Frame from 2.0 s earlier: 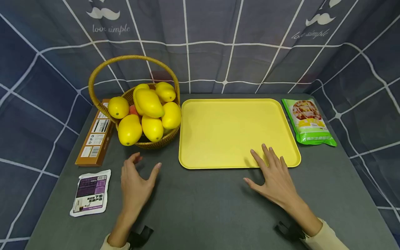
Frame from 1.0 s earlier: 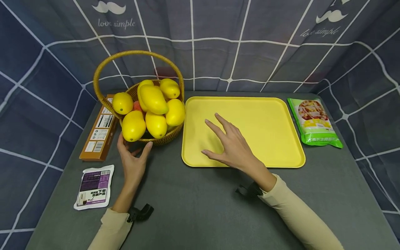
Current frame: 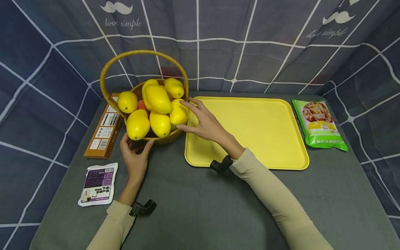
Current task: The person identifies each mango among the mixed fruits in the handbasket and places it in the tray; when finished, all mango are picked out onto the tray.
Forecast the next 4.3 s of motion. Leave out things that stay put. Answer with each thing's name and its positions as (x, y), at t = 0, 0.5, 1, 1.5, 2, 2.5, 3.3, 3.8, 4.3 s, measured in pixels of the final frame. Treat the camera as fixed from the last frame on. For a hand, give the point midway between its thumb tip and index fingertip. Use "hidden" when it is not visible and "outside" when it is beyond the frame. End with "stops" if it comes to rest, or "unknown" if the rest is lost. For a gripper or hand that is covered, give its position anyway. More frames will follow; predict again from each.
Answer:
yellow mango: (179, 112) (179, 113) (179, 113) (182, 113) (188, 113) (192, 112) (207, 109) (203, 111) (204, 112)
right hand: (177, 114) (173, 113) (172, 113) (175, 114) (184, 115) (188, 115) (203, 111) stops

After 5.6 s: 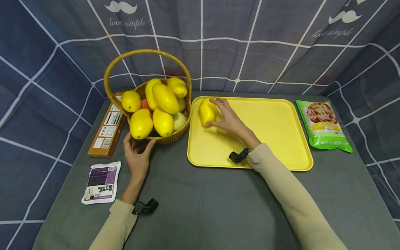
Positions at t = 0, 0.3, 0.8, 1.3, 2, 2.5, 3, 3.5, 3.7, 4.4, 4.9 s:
yellow mango: (166, 98) (166, 98) (166, 98) (166, 98) (166, 99) (169, 99) (176, 100) (192, 104) (201, 106) (221, 105) (227, 109)
right hand: (205, 112) (193, 108) (170, 104) (164, 102) (164, 103) (168, 104) (176, 107) (193, 111) (201, 113) (222, 110) (227, 112)

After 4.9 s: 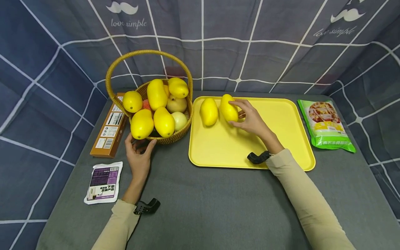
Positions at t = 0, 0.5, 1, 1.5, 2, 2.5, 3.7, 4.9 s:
right hand: (229, 112) (231, 112) (231, 112) (228, 113) (228, 113) (224, 110) (160, 123) (167, 126)

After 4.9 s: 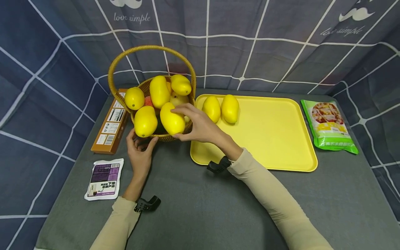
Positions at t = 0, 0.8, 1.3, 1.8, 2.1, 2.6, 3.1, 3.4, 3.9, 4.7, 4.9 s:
yellow mango: (172, 119) (189, 112) (215, 105) (239, 101) (248, 102) (252, 106) (252, 109) stops
right hand: (170, 124) (188, 118) (214, 111) (239, 106) (248, 107) (253, 109) (253, 111) (254, 110) (253, 111) (255, 110) (253, 107)

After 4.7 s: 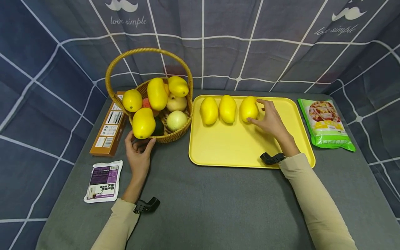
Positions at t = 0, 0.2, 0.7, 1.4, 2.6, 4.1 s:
yellow mango: (144, 123) (144, 123) (144, 123) (144, 123) (143, 123) (168, 117)
right hand: (252, 109) (250, 107) (231, 104) (179, 120) (138, 125) (164, 123)

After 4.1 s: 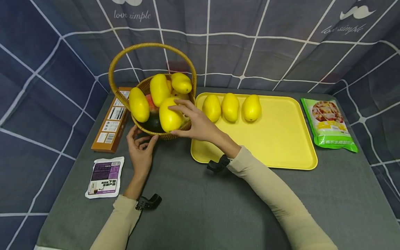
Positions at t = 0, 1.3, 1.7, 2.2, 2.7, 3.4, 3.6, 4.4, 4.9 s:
yellow mango: (171, 115) (219, 106) (238, 103) (256, 102) (272, 104) (275, 110) stops
right hand: (168, 120) (219, 112) (238, 109) (257, 107) (273, 107) (275, 112) stops

